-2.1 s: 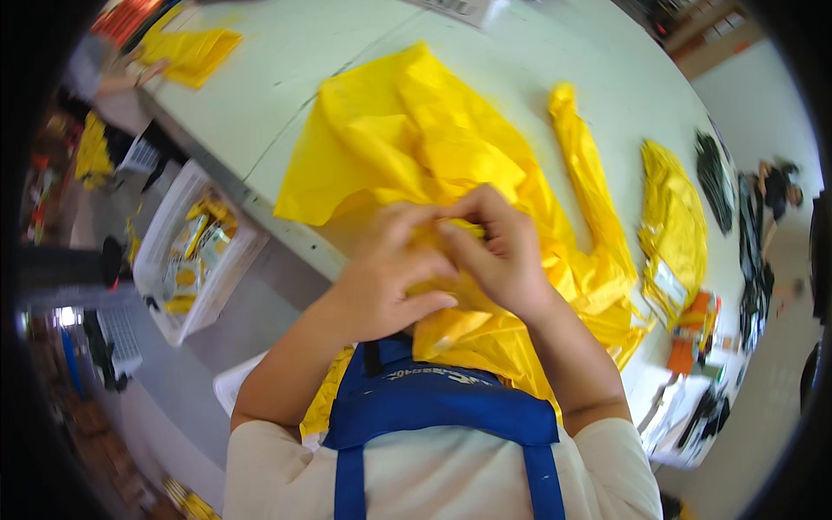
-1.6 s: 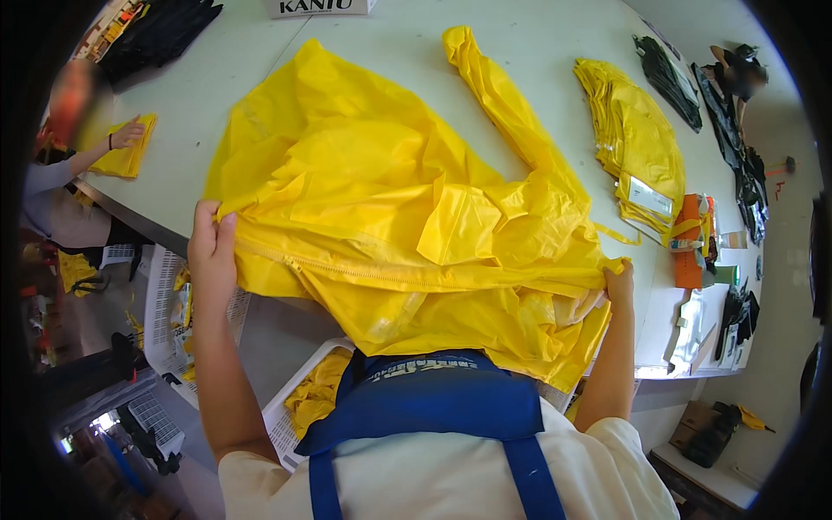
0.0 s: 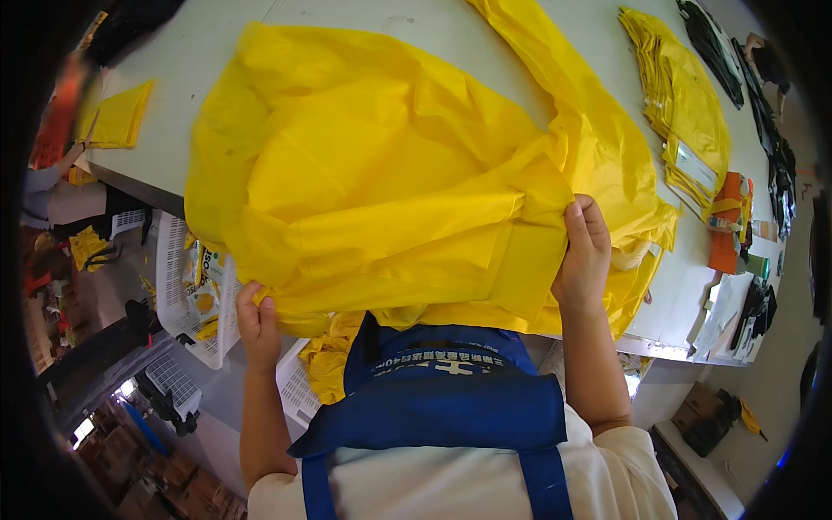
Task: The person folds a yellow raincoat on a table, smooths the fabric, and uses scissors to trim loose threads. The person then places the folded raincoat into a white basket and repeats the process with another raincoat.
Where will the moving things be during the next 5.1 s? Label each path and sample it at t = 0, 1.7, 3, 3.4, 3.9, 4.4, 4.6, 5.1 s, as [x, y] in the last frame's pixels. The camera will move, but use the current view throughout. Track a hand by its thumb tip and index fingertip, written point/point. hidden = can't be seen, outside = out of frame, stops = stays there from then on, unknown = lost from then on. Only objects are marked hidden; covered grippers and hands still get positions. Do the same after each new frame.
yellow raincoat: [416, 195] [512, 91] [463, 177] [434, 173] [460, 175] stops
right hand: [573, 203]/[561, 202] [658, 285]/[655, 298] [572, 279]/[571, 269] [588, 277]/[587, 268] [510, 268]/[513, 246] [502, 257]/[501, 250] [500, 258]/[502, 251] [497, 263]/[502, 255]

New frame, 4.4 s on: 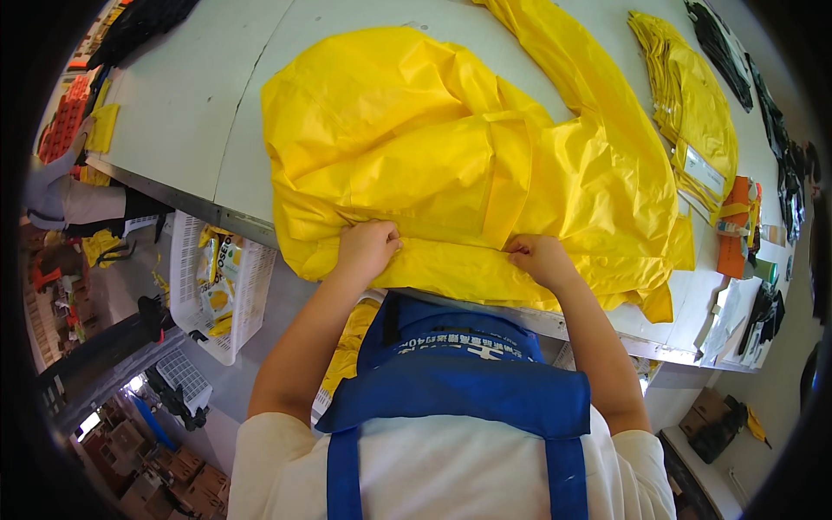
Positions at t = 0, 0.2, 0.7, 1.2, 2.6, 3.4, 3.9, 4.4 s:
yellow raincoat: [468, 175] [470, 174] [472, 173] [456, 172] [433, 198] [443, 201] [482, 181] [485, 180]
left hand: [400, 245]/[392, 243] [400, 245]/[392, 242] [397, 249]/[389, 245] [343, 277]/[321, 252] [318, 246]/[312, 208] [372, 294]/[339, 249] [287, 214]/[308, 208] [321, 332]/[330, 323]
right hand: [513, 259]/[512, 252] [511, 259]/[513, 253] [508, 264]/[513, 256] [534, 261]/[535, 249] [406, 282]/[385, 271] [388, 297]/[387, 286] [598, 93]/[614, 93] [763, 206]/[761, 195]

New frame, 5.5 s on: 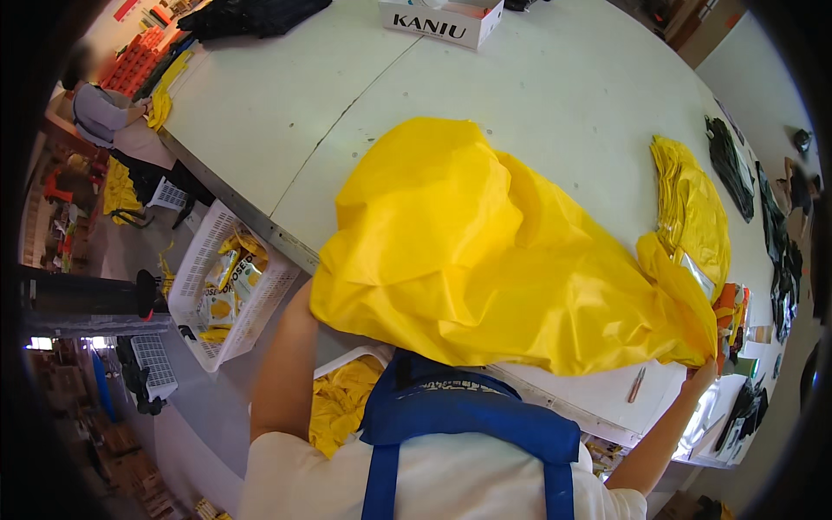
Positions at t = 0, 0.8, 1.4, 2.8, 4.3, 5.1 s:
yellow raincoat: [494, 260] [545, 263] [536, 264] hidden [499, 205] [452, 166]
left hand: [331, 245]/[355, 229] [495, 216]/[506, 215] [168, 184]/[183, 178] unknown
right hand: [714, 353]/[712, 346] [692, 349]/[691, 345] [721, 335]/[717, 333] unknown

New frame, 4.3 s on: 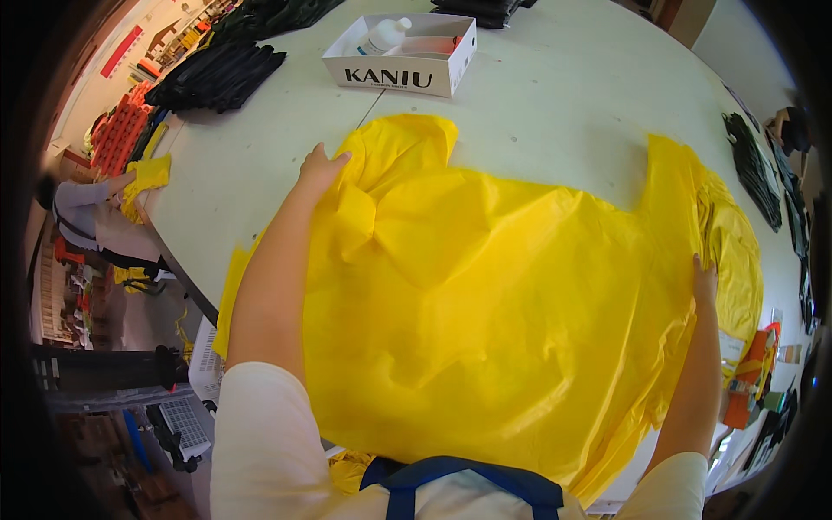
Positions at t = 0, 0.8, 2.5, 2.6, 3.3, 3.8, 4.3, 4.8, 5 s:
yellow raincoat: [494, 312] [410, 343] [473, 396] [473, 397] [442, 436] [431, 429] [432, 416] [451, 389] [466, 390]
small thread snips: [652, 466] [652, 466] hidden hidden hidden [475, 443] [595, 457] [663, 453] [663, 453]
left hand: [343, 156]/[316, 146] [176, 284]/[192, 247] [429, 430]/[438, 424] [426, 430]/[434, 425] [425, 466]/[432, 452] [426, 470]/[433, 456] [431, 484]/[435, 463] [275, 407]/[286, 397] [253, 382]/[256, 375]
right hand: [695, 256]/[710, 258] [756, 386]/[755, 374] [651, 444]/[659, 444] [650, 443]/[661, 442] [641, 463]/[648, 446] [467, 470]/[462, 454] [650, 428]/[660, 412] [713, 429]/[724, 429] [710, 386]/[721, 373]

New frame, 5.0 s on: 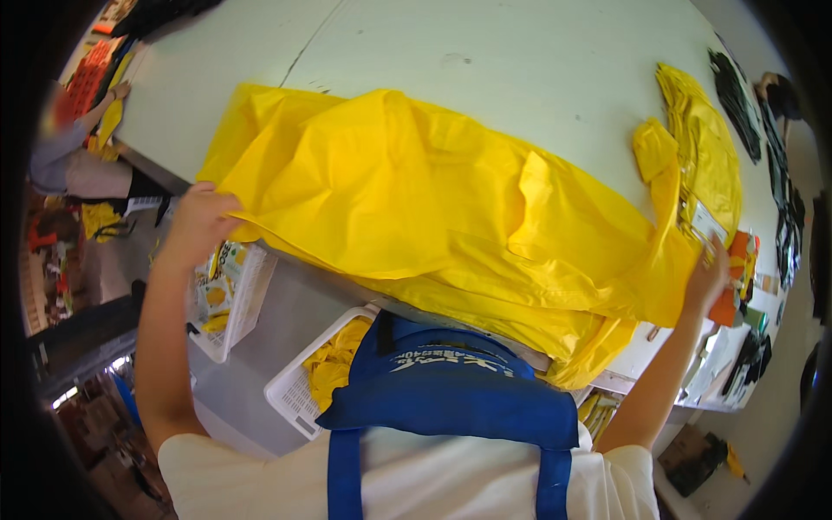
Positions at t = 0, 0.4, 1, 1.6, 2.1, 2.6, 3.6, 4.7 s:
yellow raincoat: [462, 214] [455, 207] [340, 189] [456, 91] [452, 144] [493, 189] [535, 215] [569, 229]
left hand: [229, 224]/[232, 215] [168, 199]/[180, 193] [59, 207]/[67, 175] outside [240, 195]/[226, 183] unknown
right hand: [703, 244]/[712, 234] [657, 227]/[663, 243] [775, 321]/[772, 316] [749, 115]/[761, 121] [631, 282]/[654, 274] [692, 278]/[705, 288] [541, 382]/[557, 382] [620, 329]/[634, 309]

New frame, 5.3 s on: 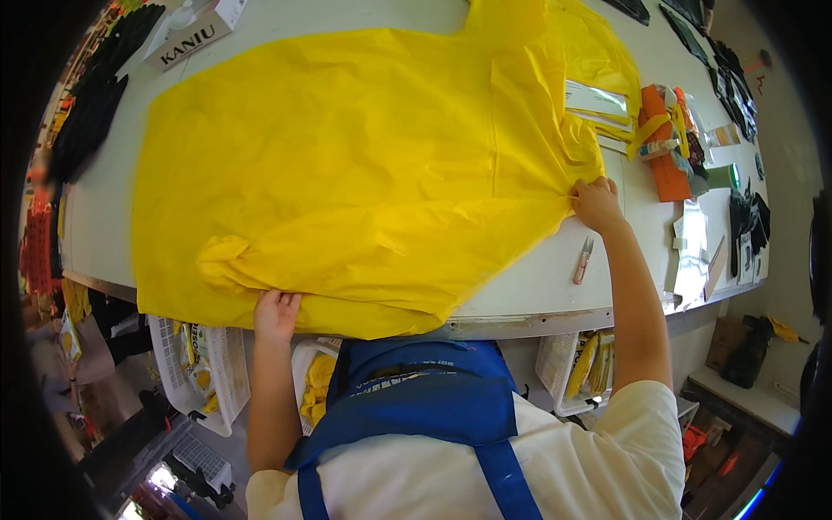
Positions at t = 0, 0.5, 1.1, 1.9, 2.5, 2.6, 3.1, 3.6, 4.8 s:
yellow raincoat: [364, 182] [269, 208] [225, 222] [232, 237] [241, 231] [236, 237] [236, 243] [254, 242] [246, 230]
small thread snips: [582, 260] [582, 260] [582, 260] [582, 260] [582, 260] [582, 260] [582, 260] [582, 260] [350, 301]
left hand: [273, 281]/[269, 269] [237, 256]/[240, 243] [263, 307]/[255, 310] [299, 329]/[286, 305] [227, 333]/[222, 311] [313, 368]/[318, 349] [263, 305]/[284, 285] [281, 310]/[292, 277] [288, 315]/[280, 269]
right hand: [581, 202]/[579, 193] [384, 234]/[380, 214] [323, 276]/[325, 239] [318, 312]/[322, 246] [337, 294]/[338, 247] [323, 301]/[325, 252] [329, 328]/[308, 324] [540, 213]/[555, 199] [350, 323]/[345, 287]

